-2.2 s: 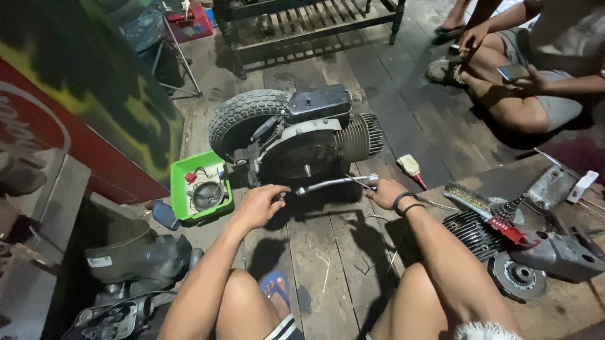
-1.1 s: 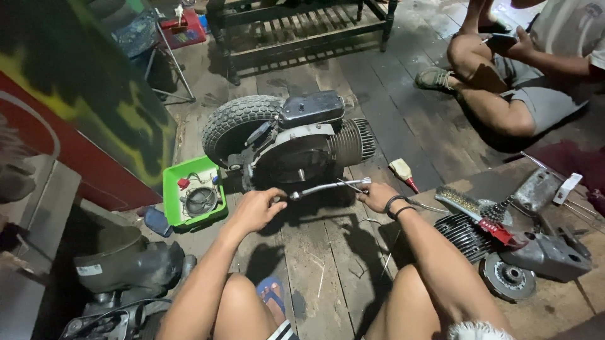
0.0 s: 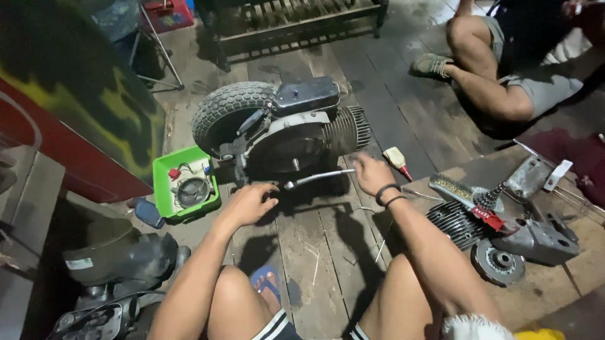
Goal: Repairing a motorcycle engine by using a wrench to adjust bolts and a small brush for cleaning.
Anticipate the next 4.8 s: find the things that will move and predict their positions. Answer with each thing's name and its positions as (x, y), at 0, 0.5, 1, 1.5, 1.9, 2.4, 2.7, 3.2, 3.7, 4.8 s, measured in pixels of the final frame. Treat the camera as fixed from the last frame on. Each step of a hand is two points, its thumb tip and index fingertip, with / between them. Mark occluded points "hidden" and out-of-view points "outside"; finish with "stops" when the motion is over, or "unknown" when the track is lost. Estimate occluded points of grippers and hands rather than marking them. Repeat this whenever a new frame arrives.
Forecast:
right hand: (354, 165)/(357, 162) (358, 174)/(358, 173) (370, 163)/(369, 150) (364, 163)/(363, 152) (364, 161)/(363, 150) (364, 160)/(363, 151) stops

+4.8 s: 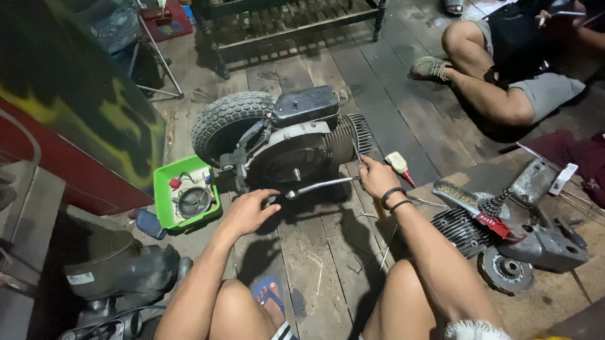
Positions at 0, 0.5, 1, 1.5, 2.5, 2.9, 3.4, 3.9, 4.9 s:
amber-handled screwdriver: (363, 165) (362, 169) (359, 174) (337, 183) (340, 166) (339, 163) (343, 160) (341, 162) (338, 163)
right hand: (364, 167)/(362, 159) (359, 170)/(359, 162) (360, 175)/(359, 169) (341, 187)/(338, 182) (346, 179)/(336, 161) (350, 172)/(334, 158) (352, 170)/(339, 157) (346, 169)/(337, 160) (346, 168)/(332, 158)

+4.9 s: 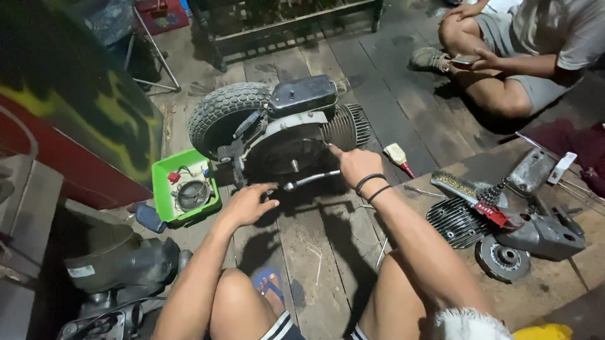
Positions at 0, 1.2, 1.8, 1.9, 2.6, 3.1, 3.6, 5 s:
amber-handled screwdriver: (337, 153) (337, 152) (342, 155) (342, 154) (340, 153) (334, 175) (321, 198) (385, 140)
left hand: (274, 204)/(274, 190) (272, 204)/(274, 188) (268, 205)/(274, 189) (271, 205)/(274, 190) (273, 204)/(275, 188) (286, 197)/(289, 183) (295, 203)/(296, 197) (277, 196)/(278, 188)
right hand: (346, 159)/(331, 148) (345, 166)/(334, 147) (344, 166)/(338, 149) (343, 166)/(337, 149) (342, 166)/(336, 148) (335, 182)/(332, 171) (316, 198)/(320, 195) (390, 147)/(381, 131)

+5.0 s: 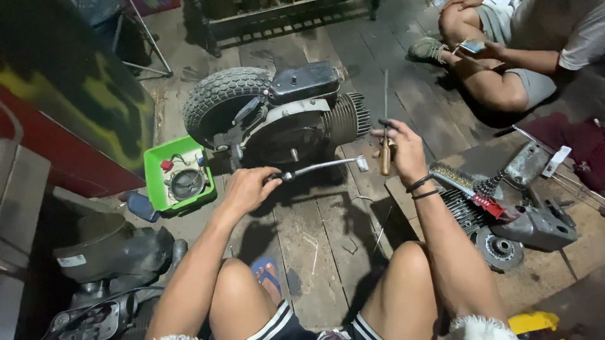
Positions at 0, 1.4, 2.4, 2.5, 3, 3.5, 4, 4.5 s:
amber-handled screwdriver: (386, 127) (366, 132) (361, 131) (361, 129) (367, 123) (370, 114) (363, 143) (372, 132)
left hand: (276, 183)/(278, 174) (268, 169)/(262, 153) (269, 172)/(264, 154) stops
right hand: (390, 134)/(382, 119) (363, 128)/(363, 127) (356, 132)/(360, 129) (357, 132)/(361, 130) (362, 124)/(366, 125) (367, 117)/(366, 115) (355, 145)/(356, 134) (365, 132)/(365, 129)

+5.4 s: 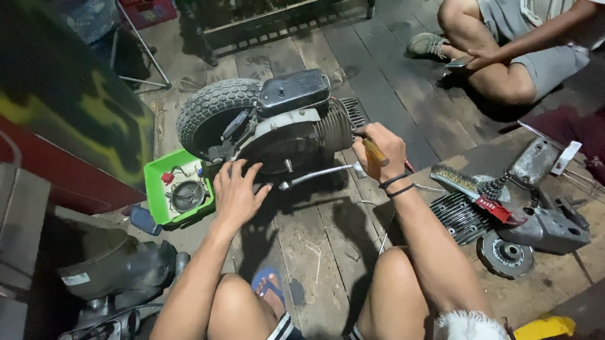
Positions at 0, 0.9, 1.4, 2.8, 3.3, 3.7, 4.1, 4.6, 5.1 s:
amber-handled screwdriver: (364, 140) (359, 137) (375, 130) (364, 142) (366, 138) (368, 147) (377, 140) (357, 145) (342, 151)
left hand: (268, 187)/(260, 167) (268, 188)/(260, 165) (271, 189)/(260, 165) (265, 191)/(258, 166) (265, 193)/(258, 168) stops
right hand: (357, 139)/(359, 138) (356, 141)/(358, 138) (367, 128)/(365, 125) (363, 149)/(362, 142) (363, 141)/(362, 136) (360, 148)/(363, 147) (363, 130)/(367, 127) (347, 141)/(351, 140) (338, 152)/(342, 148)

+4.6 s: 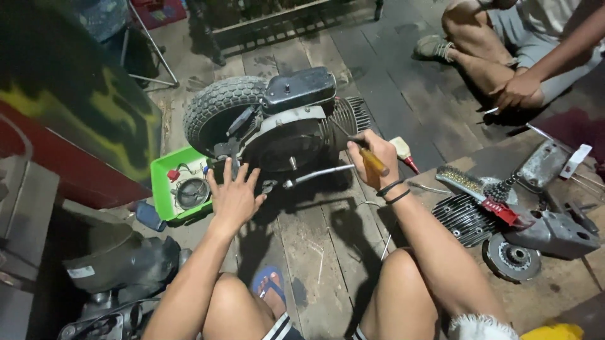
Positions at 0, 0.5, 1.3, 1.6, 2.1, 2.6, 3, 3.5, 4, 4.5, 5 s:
amber-handled screwdriver: (359, 147) (345, 153) (343, 160) (360, 162) (362, 155) (363, 159) (366, 156) (361, 157) (350, 164) (346, 167) (347, 163)
right hand: (350, 143)/(353, 143) (340, 154)/(345, 150) (341, 163)/(348, 163) (357, 163)/(364, 165) (357, 156)/(360, 153) (355, 156)/(358, 156) (360, 153)/(364, 158) (373, 163)/(356, 148) (352, 175)/(349, 163) (350, 176)/(348, 173) (353, 170)/(350, 165)

